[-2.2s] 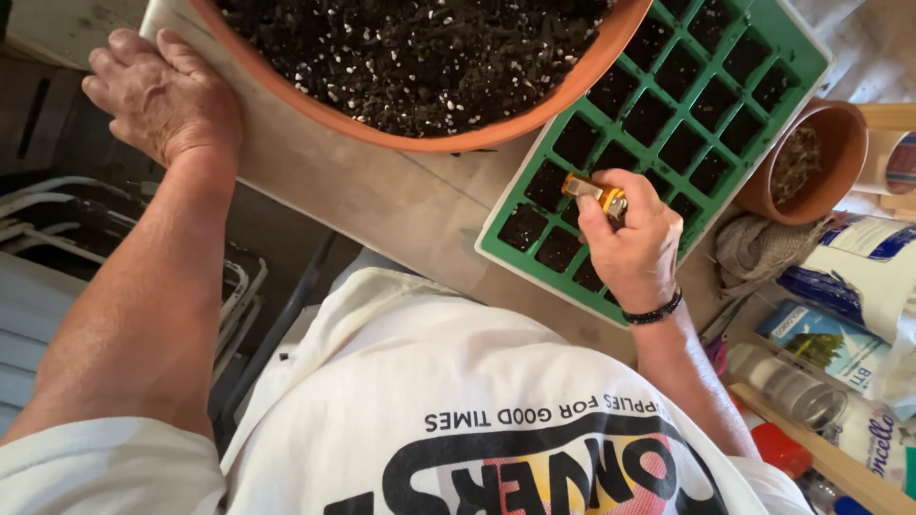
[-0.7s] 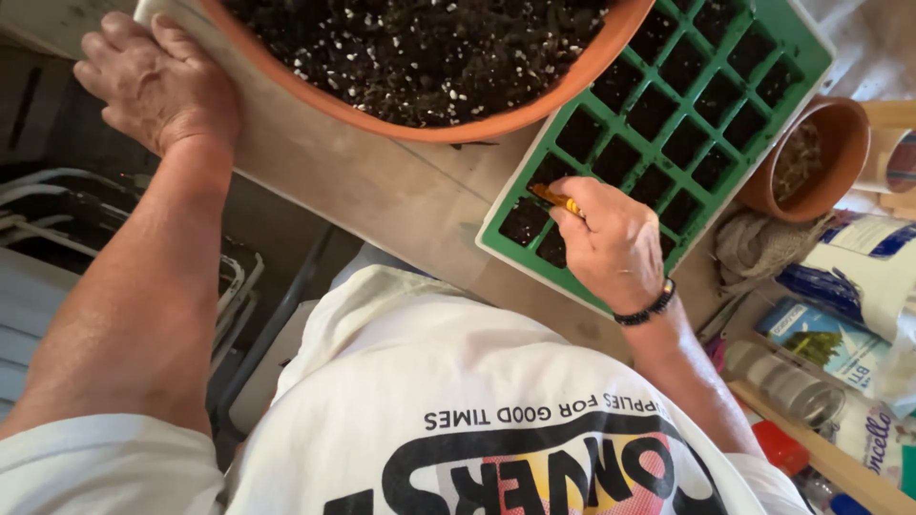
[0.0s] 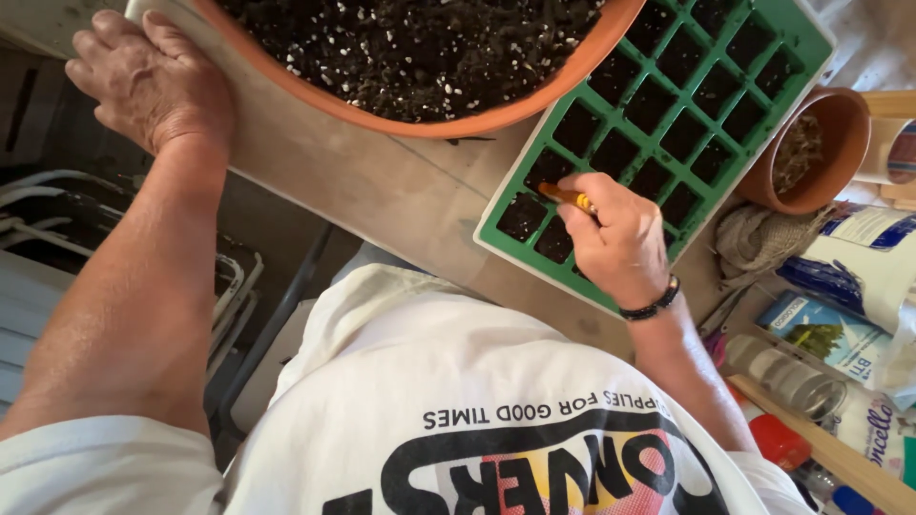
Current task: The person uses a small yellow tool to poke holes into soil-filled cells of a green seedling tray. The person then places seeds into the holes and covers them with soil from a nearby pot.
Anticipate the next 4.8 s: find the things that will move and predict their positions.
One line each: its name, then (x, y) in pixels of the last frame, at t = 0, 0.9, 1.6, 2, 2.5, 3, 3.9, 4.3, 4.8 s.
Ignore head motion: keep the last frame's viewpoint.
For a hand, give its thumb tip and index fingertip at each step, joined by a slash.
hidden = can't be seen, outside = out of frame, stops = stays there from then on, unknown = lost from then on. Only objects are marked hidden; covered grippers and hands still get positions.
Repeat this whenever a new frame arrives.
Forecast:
yellow-orange lighter: (570, 197) (656, 207) (601, 207) (608, 216) (619, 224) (626, 219) (622, 198) (625, 198) (607, 214)
left hand: (148, 11)/(116, 25) (153, 8)/(118, 22) (153, 9)/(104, 13) (148, 10)/(112, 26) (154, 9)/(123, 31) (156, 13)/(102, 10) (152, 10)/(116, 20) (152, 9)/(117, 28) (153, 9)/(110, 19)
right hand: (569, 205)/(560, 191) (664, 201)/(662, 195) (592, 208)/(607, 196) (598, 221)/(614, 204) (609, 227)/(624, 213) (615, 219)/(632, 210) (627, 197)/(626, 192) (626, 204)/(628, 188) (608, 216)/(610, 208)

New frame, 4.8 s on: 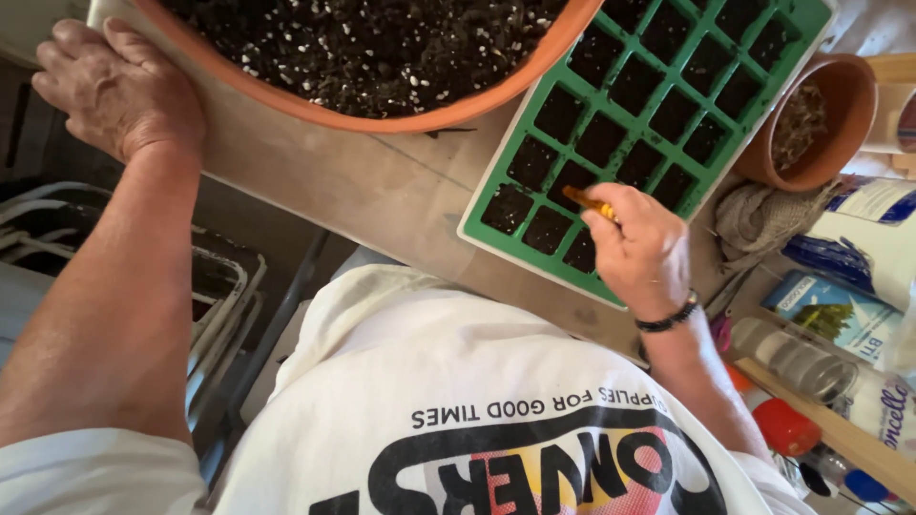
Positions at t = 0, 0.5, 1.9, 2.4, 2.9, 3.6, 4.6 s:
yellow-orange lighter: (591, 203) (578, 209) (682, 199) (648, 209) (644, 219) (637, 229) (667, 241)
right hand: (592, 205)/(593, 197) (577, 218)/(580, 202) (687, 193)/(687, 187) (637, 205)/(653, 199) (631, 221)/(648, 209) (623, 233)/(640, 217) (668, 233)/(673, 229)

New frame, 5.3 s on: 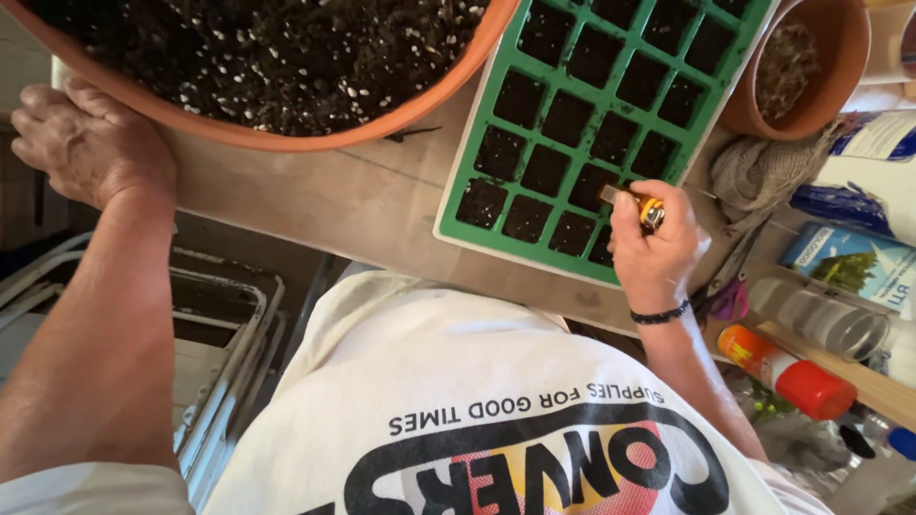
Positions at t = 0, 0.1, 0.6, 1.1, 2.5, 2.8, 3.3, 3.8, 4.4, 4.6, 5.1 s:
yellow-orange lighter: (633, 205) (639, 200) (635, 191) (634, 181) (618, 179) (612, 179) (613, 211) (697, 208) (664, 200) (663, 202) (668, 211)
left hand: (77, 77)/(55, 97) (72, 78)/(48, 95) (80, 82)/(39, 86) (77, 79)/(26, 84) (78, 89)/(21, 90) (76, 81)/(32, 84) (65, 84)/(33, 90) (80, 94)/(54, 103) (105, 119)/(48, 95) (101, 120)/(48, 97) (70, 85)/(48, 91)
right hand: (628, 192)/(633, 190) (638, 187)/(643, 187) (629, 184)/(637, 178) (633, 184)/(637, 175) (613, 183)/(617, 171) (605, 182)/(610, 170) (610, 212)/(613, 202) (691, 211)/(698, 201) (658, 207)/(663, 192) (657, 211)/(664, 193) (668, 208)/(669, 198)

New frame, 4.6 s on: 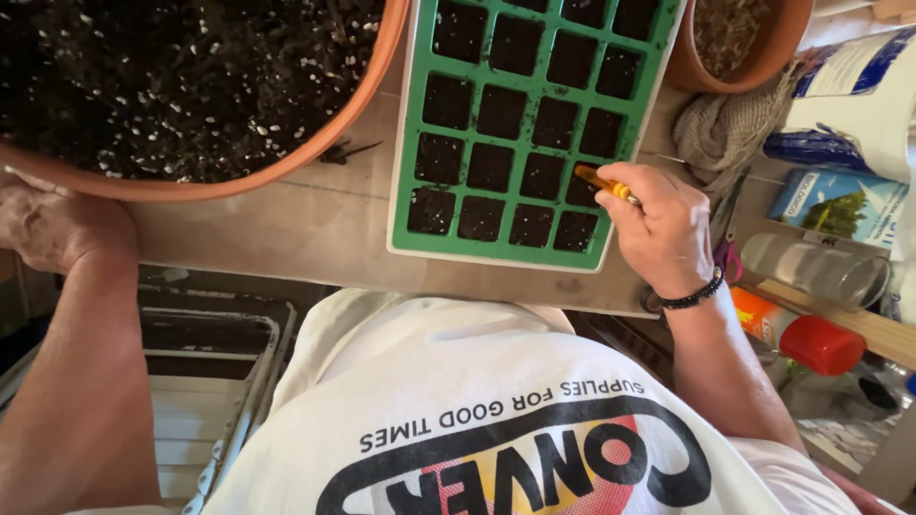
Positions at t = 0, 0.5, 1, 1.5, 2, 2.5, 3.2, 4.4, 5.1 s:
yellow-orange lighter: (605, 183) (610, 192) (600, 199) (612, 203) (616, 206) (627, 187) (625, 184) (604, 182) (605, 207)
left hand: (76, 188)/(22, 175) (30, 163)/(15, 171) (31, 174)/(25, 180) (61, 175)/(18, 171) (45, 169)/(12, 177) (30, 167)/(8, 171) (64, 171)/(10, 162) (42, 164)/(18, 167) (60, 163)/(16, 167)
right hand: (601, 194)/(604, 174) (609, 189)/(609, 179) (587, 199)/(599, 188) (601, 203)/(615, 193) (607, 206)/(618, 196) (616, 185)/(628, 178) (620, 179)/(628, 173) (594, 187)/(597, 172) (595, 214)/(596, 197)

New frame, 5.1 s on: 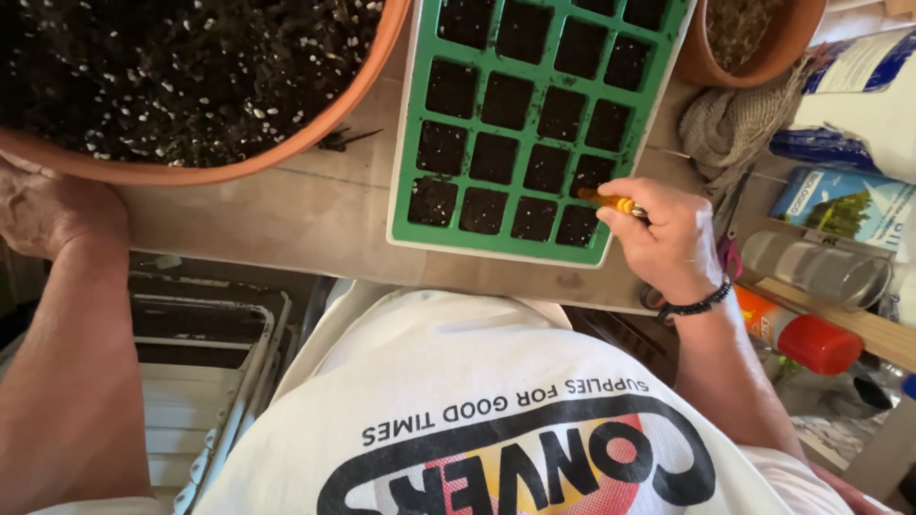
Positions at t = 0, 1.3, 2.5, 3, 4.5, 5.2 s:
yellow-orange lighter: (611, 202) (644, 219) (634, 240) (606, 239) (598, 236) (593, 231)
left hand: (46, 144)/outside (9, 149)/outside (83, 206)/(51, 157) (48, 153)/(35, 163) (25, 145)/(16, 156) (51, 161)/(20, 150)
right hand: (600, 209)/(602, 191) (647, 217)/(645, 210) (634, 242)/(638, 231) (600, 247)/(604, 230) (595, 236)/(595, 226) (587, 232)/(590, 222)

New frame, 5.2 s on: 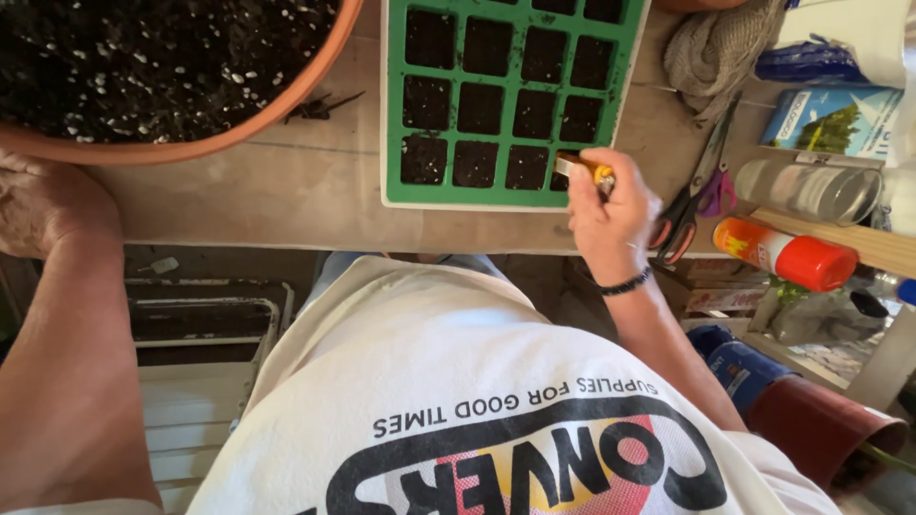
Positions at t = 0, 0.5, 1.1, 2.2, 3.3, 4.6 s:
yellow-orange lighter: (585, 169) (584, 187) (595, 187) (603, 176) (596, 169) (543, 166)
left hand: (31, 165)/outside (10, 160)/(12, 172) (4, 150)/(4, 167) outside outside outside
right hand: (579, 170)/(582, 159) (579, 190)/(583, 177) (591, 186)/(594, 175) (599, 174)/(602, 164) (591, 166)/(594, 158) (541, 166)/(544, 154)

